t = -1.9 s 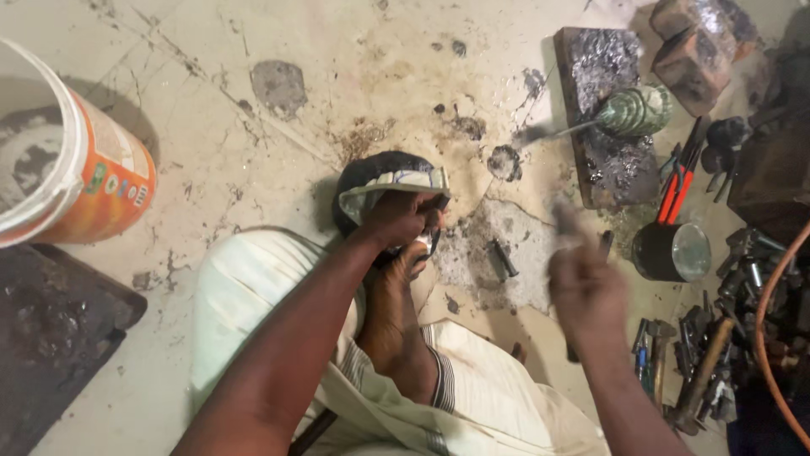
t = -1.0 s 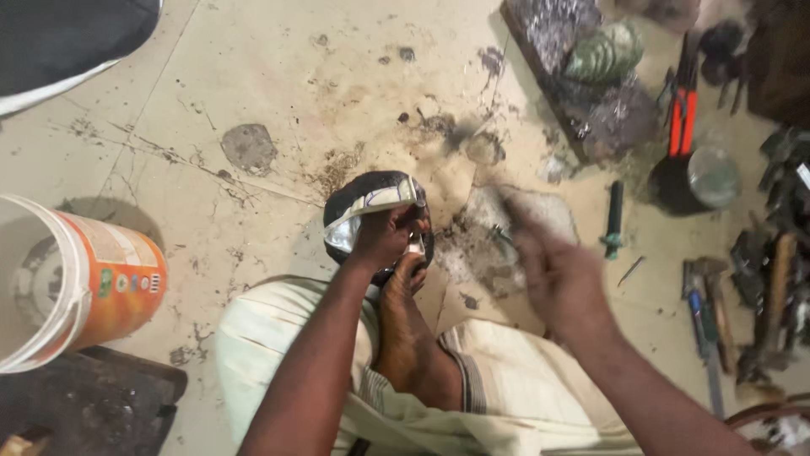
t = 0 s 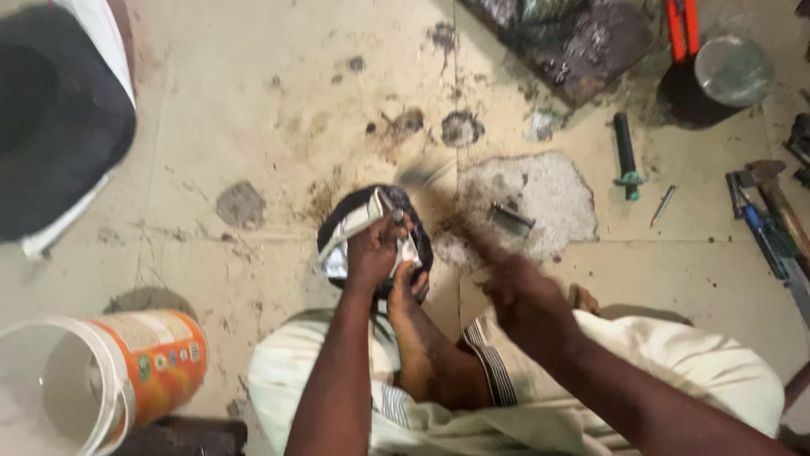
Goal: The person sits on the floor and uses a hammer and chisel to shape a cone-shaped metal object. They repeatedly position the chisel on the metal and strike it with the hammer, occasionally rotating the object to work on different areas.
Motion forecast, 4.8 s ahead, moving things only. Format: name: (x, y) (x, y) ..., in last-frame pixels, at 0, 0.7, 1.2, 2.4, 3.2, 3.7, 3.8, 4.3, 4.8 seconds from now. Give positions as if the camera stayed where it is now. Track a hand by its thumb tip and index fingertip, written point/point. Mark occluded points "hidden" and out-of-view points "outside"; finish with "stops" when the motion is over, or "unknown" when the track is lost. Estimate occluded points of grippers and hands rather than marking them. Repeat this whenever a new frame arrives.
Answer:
wooden-handled hammer: (478, 241) (480, 264) (466, 271) (522, 314) (513, 335) stops
cone-shaped silver metal piece with blue markings: (362, 236) (362, 236) (362, 236) (370, 237) (377, 293) (446, 440) (444, 450) (445, 423) (450, 409)
short steel chisel: (395, 222) (387, 229) (384, 231) hidden (339, 260) (379, 374) (376, 380) (362, 288) (353, 451)
left hand: (399, 228)/(401, 224) (392, 222)/(397, 220) (391, 227)/(390, 220) (354, 287)/(372, 256) (353, 282)/(358, 258) (416, 407)/(399, 408) (413, 411)/(412, 409) (370, 311)/(369, 289) (389, 441)/(396, 404)
right hand: (493, 269)/(488, 227) (483, 290)/(476, 249) (471, 298)/(462, 260) (514, 301)/(503, 278) (514, 337)/(522, 293) outside/(513, 374) outside/(512, 402) (531, 420)/(506, 403) (561, 453)/(521, 398)

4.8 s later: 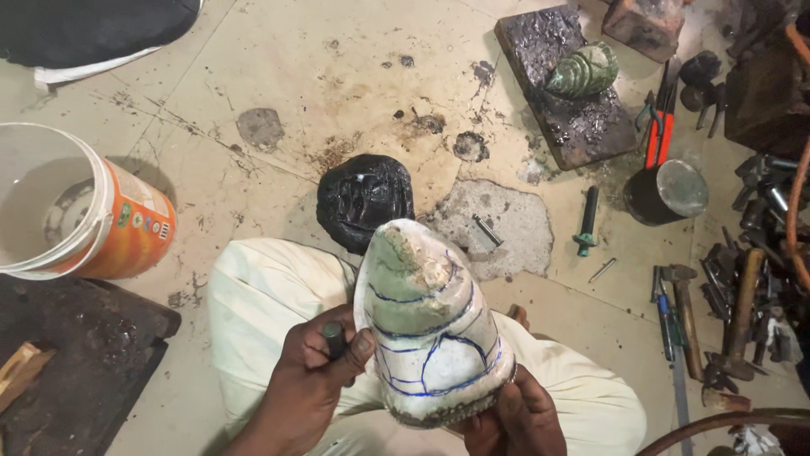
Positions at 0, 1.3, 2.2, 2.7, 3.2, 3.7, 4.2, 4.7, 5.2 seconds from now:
cone-shaped silver metal piece with blue markings: (430, 327) (424, 338) (424, 359) (403, 363) (399, 369) (427, 325) (376, 188) (379, 206) (377, 201)
short steel chisel: (334, 339) (338, 342) (335, 347) (335, 327) (335, 308) (335, 291) (334, 195) hidden hidden
left hand: (370, 338)/(381, 316) (369, 338)/(382, 325) (362, 352)/(365, 337) (376, 361)/(385, 333) (368, 343)/(373, 325) (364, 281)/(369, 266) (364, 196)/(338, 169) (357, 210)/(333, 191) (395, 214)/(394, 214)
right hand: (503, 391)/(480, 348) (488, 344)/(462, 329) (494, 340)/(471, 318) (500, 374)/(466, 354) (502, 379)/(467, 359) (480, 355)/(462, 343) (412, 234)/(400, 211) (411, 234)/(407, 230) (407, 233)/(403, 237)

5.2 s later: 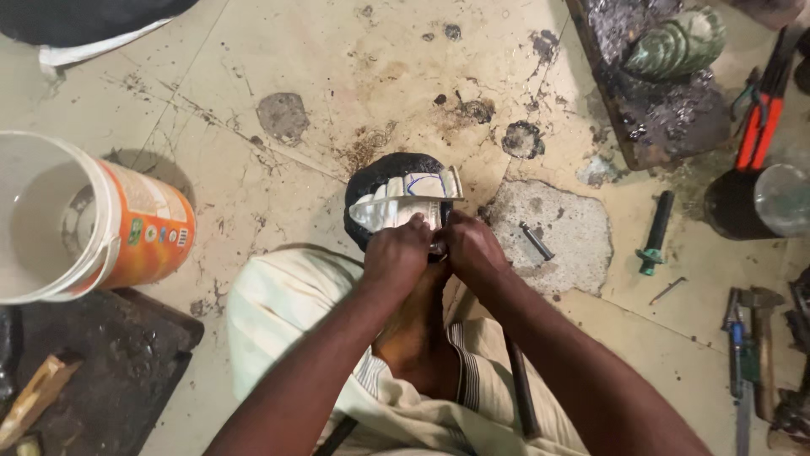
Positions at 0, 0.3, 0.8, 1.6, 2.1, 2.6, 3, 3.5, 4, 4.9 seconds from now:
wooden-handled hammer: (514, 355) (514, 355) (514, 355) (517, 357) (533, 349) (521, 292) (505, 284) (598, 248) (539, 267) (534, 263)
cone-shaped silver metal piece with blue markings: (405, 203) (399, 213) (402, 214) (402, 211) (391, 218) stops
short steel chisel: hidden hidden hidden (394, 231) (430, 217) (431, 218) (426, 220) (432, 224) stops
left hand: (427, 225)/(425, 222) (416, 256)/(414, 255) (418, 257)/(411, 261) (405, 239)/(397, 242) (428, 225)/(443, 212) (421, 228)/(438, 213) (425, 222)/(437, 212) (437, 233)/(441, 221) (438, 233)/(444, 218) (443, 235)/(447, 224)
right hand: (439, 245)/(433, 248) (440, 257)/(433, 255) (441, 253)/(436, 252) (516, 335)/(517, 311) (521, 339)/(514, 328) (522, 311)/(536, 267) (511, 294)/(520, 260) (554, 301)/(564, 265) (544, 290)/(550, 249) (542, 293)/(546, 253)

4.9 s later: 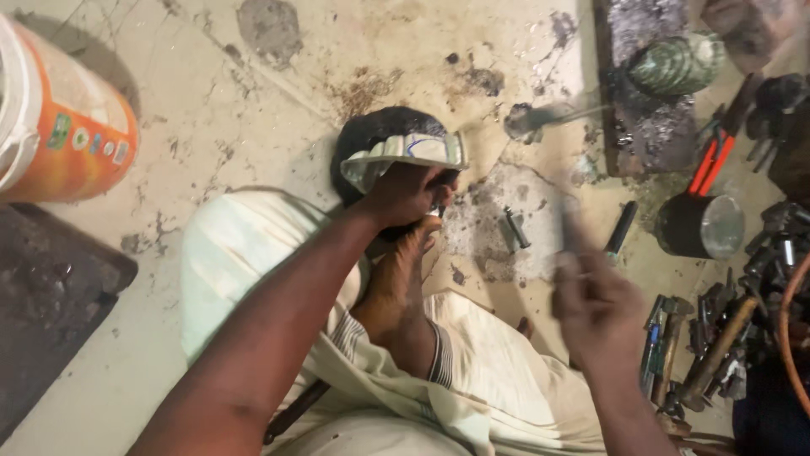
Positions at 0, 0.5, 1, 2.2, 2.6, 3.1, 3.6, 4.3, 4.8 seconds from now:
wooden-handled hammer: (572, 234) (519, 251) (607, 228) (584, 253) (518, 261) (542, 261) (546, 252) (494, 270) (545, 274)
short steel chisel: (443, 179) (438, 177) (437, 178) (426, 177) (424, 180) (422, 173) (425, 168) (424, 183) (420, 178)
left hand: (449, 188)/(453, 176) (443, 185)/(453, 171) (443, 196)/(442, 186) (430, 193)/(425, 192) (440, 188)/(435, 188) (430, 190)/(424, 187) (429, 193)/(423, 194) (444, 181)/(438, 176) (410, 169)/(428, 157)
right hand: (561, 264)/(571, 224) (539, 272)/(546, 231) (566, 270)/(580, 230) (557, 285)/(568, 267) (513, 298)/(522, 269) (520, 297)/(539, 257) (519, 299)/(539, 279) (484, 306)/(508, 264) (524, 295)/(569, 258)

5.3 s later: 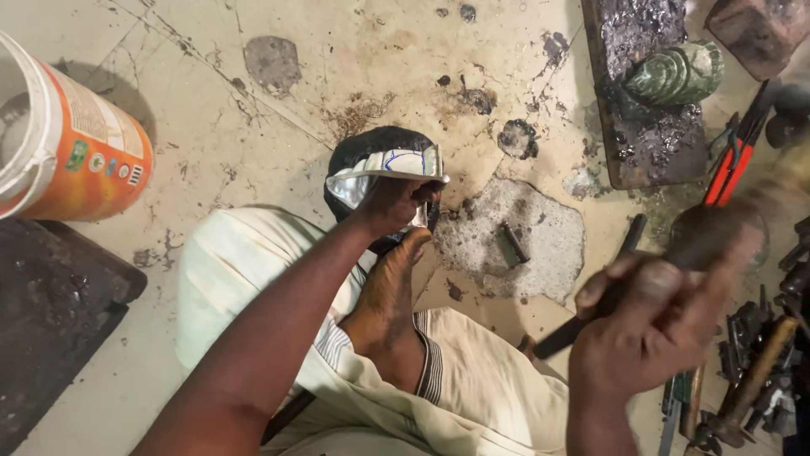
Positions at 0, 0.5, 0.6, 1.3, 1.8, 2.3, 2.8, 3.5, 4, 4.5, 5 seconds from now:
wooden-handled hammer: (683, 253) (500, 249) (569, 244) (626, 227) (513, 258) (666, 256) (537, 259) (564, 257) (513, 266) (484, 275) (505, 288)
short steel chisel: (428, 190) (432, 188) (437, 191) (440, 185) (433, 185) (433, 184) (426, 184) (425, 176) (413, 183) (413, 192) (418, 197)
left hand: (434, 195)/(441, 180) (438, 198)/(444, 187) (437, 197)/(445, 184) (437, 208)/(444, 187) (437, 198)/(446, 184) (417, 200)/(438, 183) (433, 194)/(437, 191) (419, 193)/(420, 195) (419, 191)/(419, 190) (423, 191)/(425, 185) (425, 194)/(439, 181)
right hand: (625, 278)/(668, 248) (500, 272)/(510, 240) (569, 257)/(546, 228) (593, 253)/(585, 255) (508, 284)/(515, 233) (616, 295)/(682, 271) (519, 288)/(540, 244) (551, 297)/(586, 268) (501, 298)/(524, 264) (481, 313)/(502, 271) (491, 312)/(512, 279)

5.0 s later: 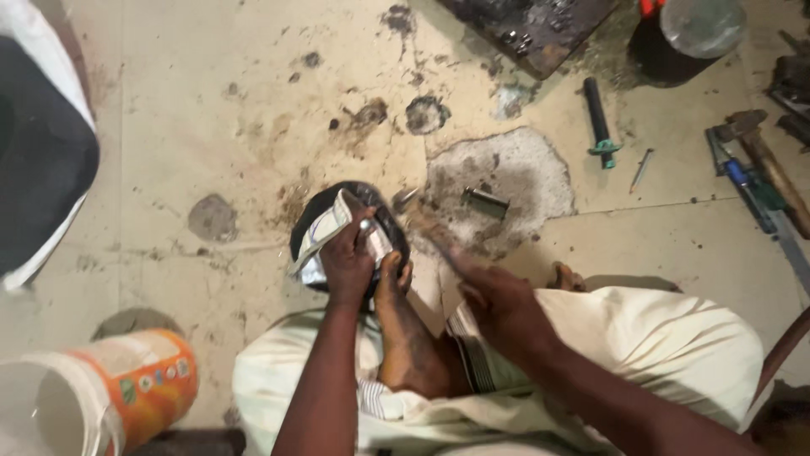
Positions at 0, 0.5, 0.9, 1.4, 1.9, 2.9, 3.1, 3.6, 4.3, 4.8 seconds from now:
wooden-handled hammer: (462, 260) (514, 308) (509, 299) (502, 334) stops
cone-shaped silver metal piece with blue markings: (334, 236) (346, 235) (325, 219) (388, 325) (440, 369) (448, 389) (448, 399) (437, 443) (331, 229) (338, 234)
short steel chisel: (362, 233) (358, 247) (353, 261) (346, 283) (336, 406) (323, 421) (315, 433) (343, 393) (288, 248) (298, 240)
left hand: (366, 227)/(368, 209) (308, 273)/(302, 239) (284, 220)/(283, 182) (351, 316)/(357, 301) (355, 406)/(376, 362) (362, 419)/(367, 384) (358, 426)/(362, 392) (371, 386)/(372, 364) (298, 247)/(283, 242) (288, 244)/(285, 242)
right hand: (462, 289)/(449, 253) (508, 297)/(496, 278) (510, 308)/(510, 274) (458, 366)/(449, 291) (549, 396)/(527, 355) (523, 397)/(489, 383) (526, 392)/(493, 379) outside/(479, 440) (403, 262)/(378, 226) (360, 227)/(381, 206)

